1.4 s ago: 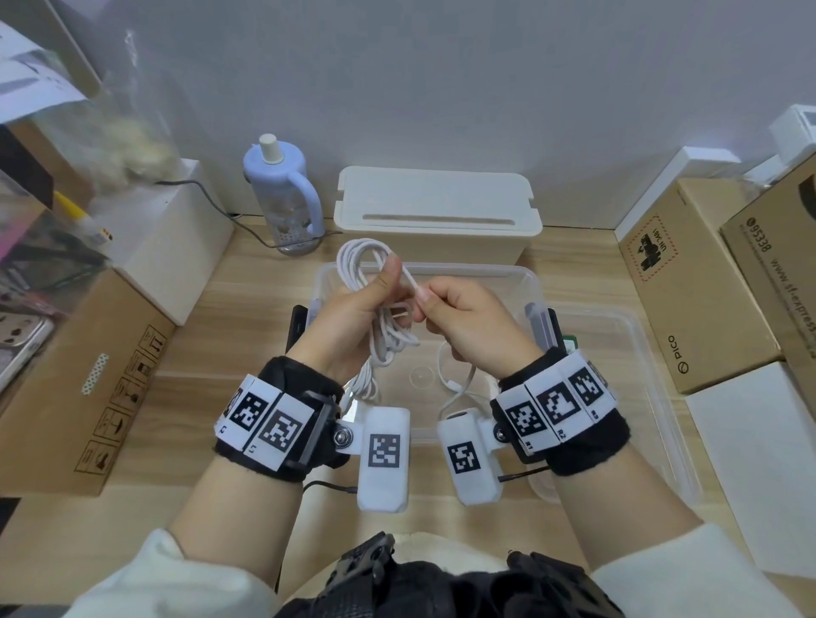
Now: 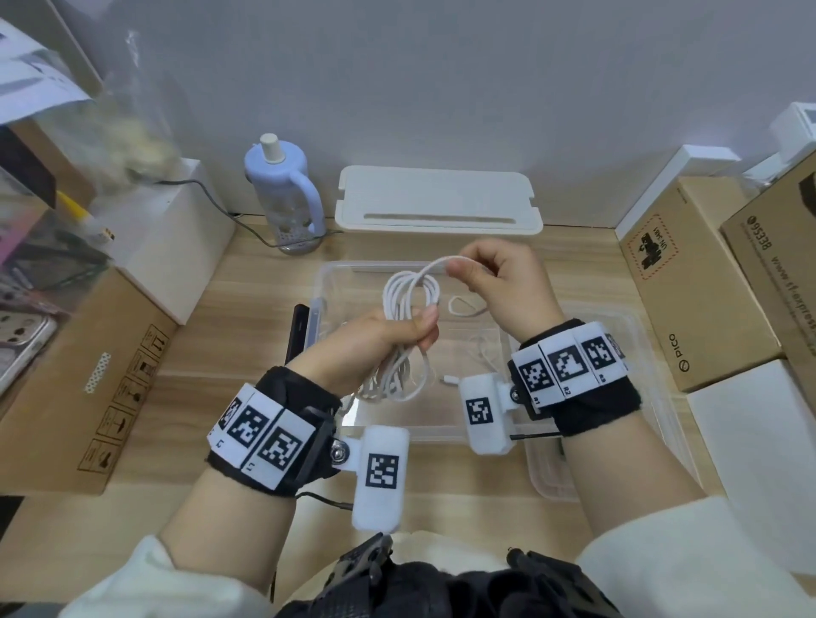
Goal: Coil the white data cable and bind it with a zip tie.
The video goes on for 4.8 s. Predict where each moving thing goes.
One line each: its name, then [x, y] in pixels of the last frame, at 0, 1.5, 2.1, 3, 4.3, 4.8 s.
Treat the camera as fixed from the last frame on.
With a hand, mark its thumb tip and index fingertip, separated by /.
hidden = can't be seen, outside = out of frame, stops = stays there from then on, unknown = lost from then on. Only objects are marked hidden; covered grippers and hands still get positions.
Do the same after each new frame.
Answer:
white data cable: [405, 329] [340, 275] [390, 316] [360, 298] [375, 316] [361, 304]
left hand: [445, 301]/[430, 345] [323, 222]/[350, 241] [438, 331]/[428, 323] [398, 265]/[393, 306] [415, 324]/[414, 331] [390, 287]/[389, 297]
right hand: [442, 258]/[451, 271] [360, 347]/[401, 389] [422, 306]/[421, 305] [392, 318]/[395, 352] [443, 265]/[443, 261] [437, 351]/[459, 362]

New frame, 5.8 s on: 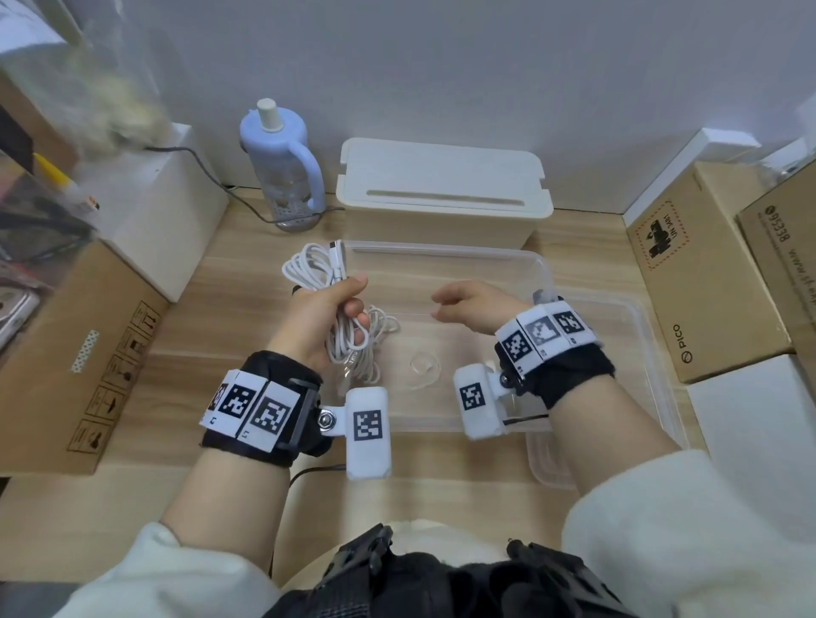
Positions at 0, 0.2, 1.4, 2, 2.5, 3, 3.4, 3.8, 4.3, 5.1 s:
white data cable: [334, 299] [334, 302] [374, 284] [390, 291] [380, 286] [411, 268] [437, 259] [416, 258] [481, 303] [449, 260]
translucent white zip tie: hidden hidden [423, 277] [431, 299] [437, 288] [412, 327] [424, 284] [438, 266] [440, 278] hidden
left hand: [365, 280]/[352, 287] [365, 283]/[350, 291] [417, 283]/[413, 292] [424, 313]/[415, 320] [438, 309]/[433, 291] [439, 313]/[430, 287] [422, 310]/[420, 268] [426, 282]/[415, 309] [487, 338]/[488, 356] [457, 278]/[453, 290]
right hand: [430, 313]/[430, 298] [432, 333]/[437, 329] [411, 277]/[402, 259] [433, 295]/[430, 299] [435, 269]/[446, 286] [399, 300]/[399, 305] [414, 258]/[411, 269] [470, 236]/[468, 250] [467, 259]/[428, 264] [443, 284]/[428, 281]

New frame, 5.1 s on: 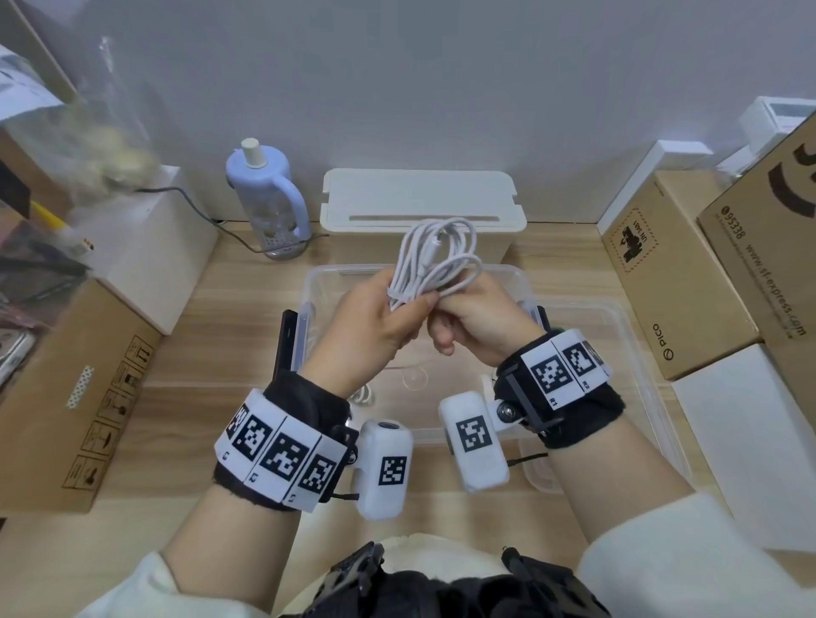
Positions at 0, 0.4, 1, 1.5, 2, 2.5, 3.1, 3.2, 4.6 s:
white data cable: [423, 274] [371, 266] [383, 258] [390, 273] [392, 271] [397, 264] [410, 268] [409, 270] [409, 277]
translucent white zip tie: hidden hidden [391, 277] [404, 255] [450, 230] [405, 226] [434, 238] [440, 253] [433, 263]
left hand: [432, 290]/[429, 301] [389, 270]/[394, 297] [403, 292]/[405, 270] [412, 270]/[402, 179] [418, 270]/[439, 215] [403, 241]/[413, 256] [403, 252]/[426, 263] [406, 251]/[426, 263] [419, 265]/[431, 282]
right hand: [422, 297]/[406, 295] [385, 330]/[386, 336] [380, 270]/[384, 272] [401, 249]/[409, 263] [404, 241]/[411, 252] [411, 240]/[415, 225] [453, 233]/[441, 211] [458, 222]/[446, 219] [453, 240]/[443, 255]

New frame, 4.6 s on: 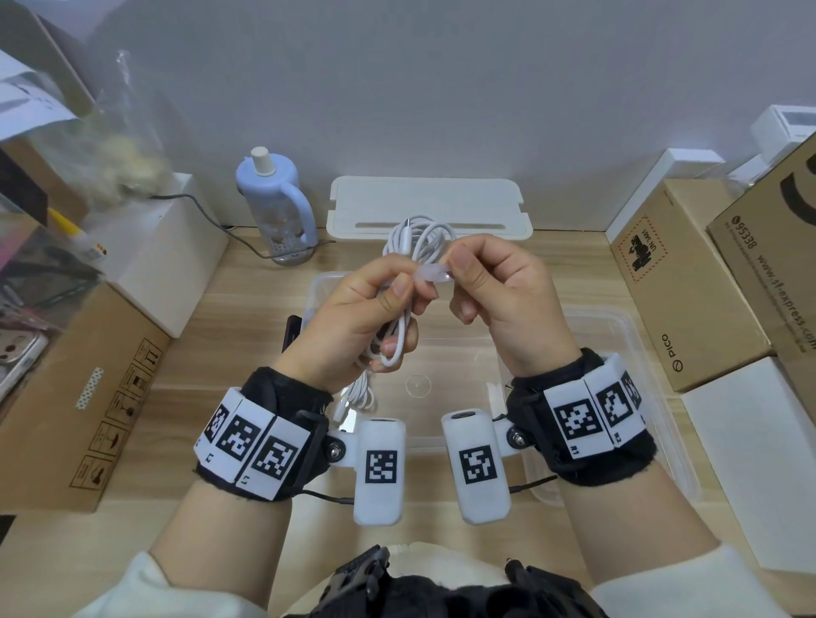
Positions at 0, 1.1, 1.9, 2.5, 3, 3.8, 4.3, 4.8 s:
white data cable: [407, 287] [407, 288] [384, 277] [380, 281] [394, 283] [418, 258] [439, 257] [431, 273]
translucent white zip tie: [431, 273] [417, 285] [387, 286] [341, 277] [365, 273] [433, 272] stops
left hand: [416, 275]/[429, 292] [430, 285]/[430, 297] [404, 289]/[365, 225] [402, 282]/[408, 309] [426, 288]/[421, 315] [413, 274]/[437, 264] [437, 282]/[425, 259] [444, 291]/[439, 258]
right hand: [452, 250]/[442, 265] [430, 258]/[440, 272] [406, 281]/[434, 332] [410, 265]/[411, 262] [399, 277]/[403, 292] [457, 252]/[455, 269] [445, 271]/[446, 268] [439, 271]/[436, 264]

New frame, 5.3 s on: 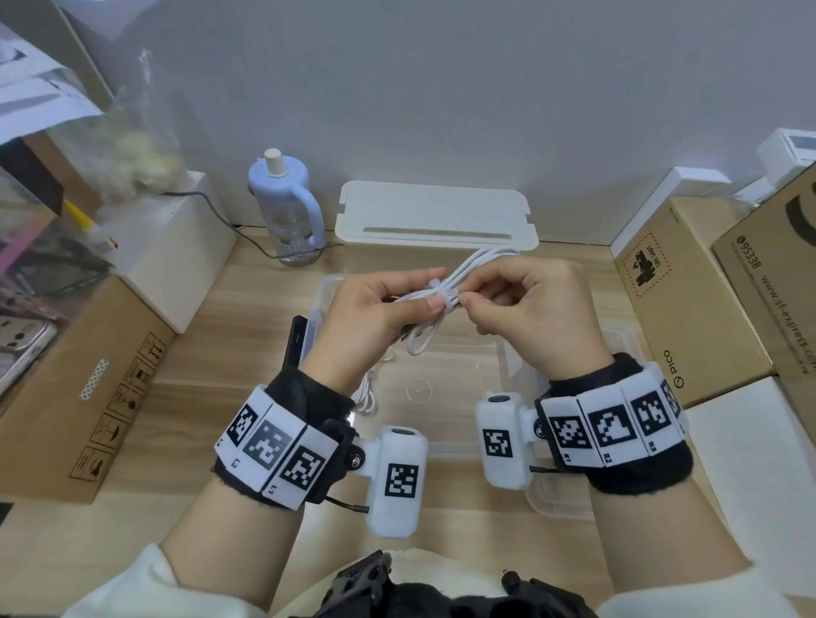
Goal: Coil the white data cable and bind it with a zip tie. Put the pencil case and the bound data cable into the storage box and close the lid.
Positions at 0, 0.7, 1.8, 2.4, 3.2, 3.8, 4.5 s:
white data cable: [445, 289] [453, 276] [449, 308] [395, 373] stops
translucent white zip tie: [442, 289] [443, 279] [417, 301] hidden hidden hidden hidden
green pencil case: [563, 357] [563, 357] [563, 357] [563, 357] [572, 395] [596, 322] [446, 388]
left hand: [441, 304]/[445, 273] [443, 298]/[450, 260] [401, 287]/[398, 293] [358, 316]/[344, 303] [355, 318]/[337, 296] [330, 336]/[330, 294] [333, 334]/[331, 294]
right hand: [464, 296]/[459, 293] [438, 278]/[458, 248] [422, 313]/[431, 294] [398, 368]/[408, 374] [556, 421]/[581, 399] [575, 346]/[582, 327] [446, 377]/[451, 360]

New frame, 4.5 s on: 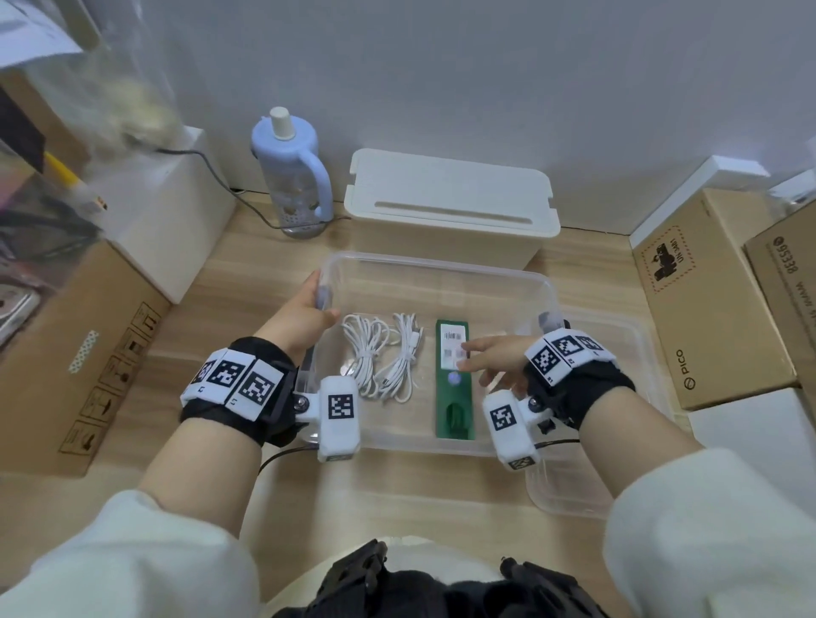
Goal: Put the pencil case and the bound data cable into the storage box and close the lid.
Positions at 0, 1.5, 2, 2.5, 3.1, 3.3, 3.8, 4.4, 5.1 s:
green pencil case: [454, 378] hidden [471, 383] stops
clear plastic box lid: [602, 414] [602, 414] [602, 414] [613, 419] [610, 245] [483, 341] [451, 362] [450, 352] [452, 361]
left hand: [339, 317]/[338, 273] [346, 317]/[337, 273] [341, 315]/[345, 273] [341, 315]/[345, 283] [335, 298]/[340, 281] [296, 274]/[343, 296] [325, 377]/[330, 310] [330, 368]/[336, 302] [334, 371]/[330, 309]

